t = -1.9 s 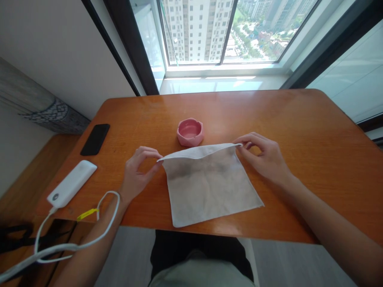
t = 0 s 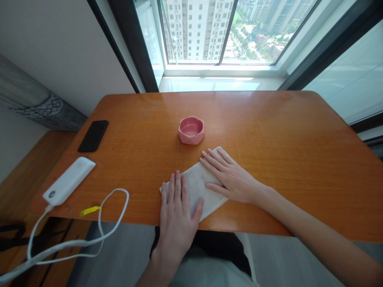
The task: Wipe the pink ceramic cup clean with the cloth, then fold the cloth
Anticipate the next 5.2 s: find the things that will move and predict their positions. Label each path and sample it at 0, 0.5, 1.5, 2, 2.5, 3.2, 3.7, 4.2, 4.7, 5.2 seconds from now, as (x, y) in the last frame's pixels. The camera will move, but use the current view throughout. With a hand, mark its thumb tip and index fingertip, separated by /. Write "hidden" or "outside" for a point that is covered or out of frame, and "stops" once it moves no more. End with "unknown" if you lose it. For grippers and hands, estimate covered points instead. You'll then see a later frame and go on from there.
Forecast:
white cloth: (197, 185) (201, 186) (213, 187) (218, 188) (245, 276) (205, 178) (206, 190) (208, 192) (202, 172) (202, 172)
left hand: (201, 200)/(187, 175) (176, 226)/(183, 225) (206, 166)/(202, 168) (202, 206)/(206, 203) (200, 263)/(205, 253) (194, 150)/(194, 149) (179, 203)/(188, 205) (200, 195)/(207, 173) (196, 175)/(198, 156) (196, 176)/(198, 156)
right hand: (205, 186)/(199, 160) (197, 236)/(191, 222) (231, 180)/(233, 182) (242, 212)/(242, 213) (271, 254)/(265, 240) (224, 151)/(224, 153) (233, 211)/(220, 207) (212, 202)/(208, 176) (204, 181)/(200, 172) (209, 177)/(209, 179)

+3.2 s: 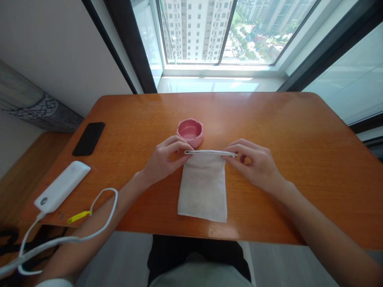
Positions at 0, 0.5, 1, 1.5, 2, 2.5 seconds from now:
white cloth: (204, 185) (205, 196) (207, 199) (202, 177) (201, 177) (199, 180)
left hand: (193, 155)/(193, 153) (177, 210)/(186, 212) (199, 202)/(207, 179) (195, 180)/(198, 159) (195, 181)/(198, 159) (191, 166)/(201, 158)
right hand: (225, 156)/(224, 158) (233, 219)/(219, 215) (211, 209)/(208, 182) (203, 187)/(199, 176) (208, 183)/(209, 185) (203, 186)/(203, 187)

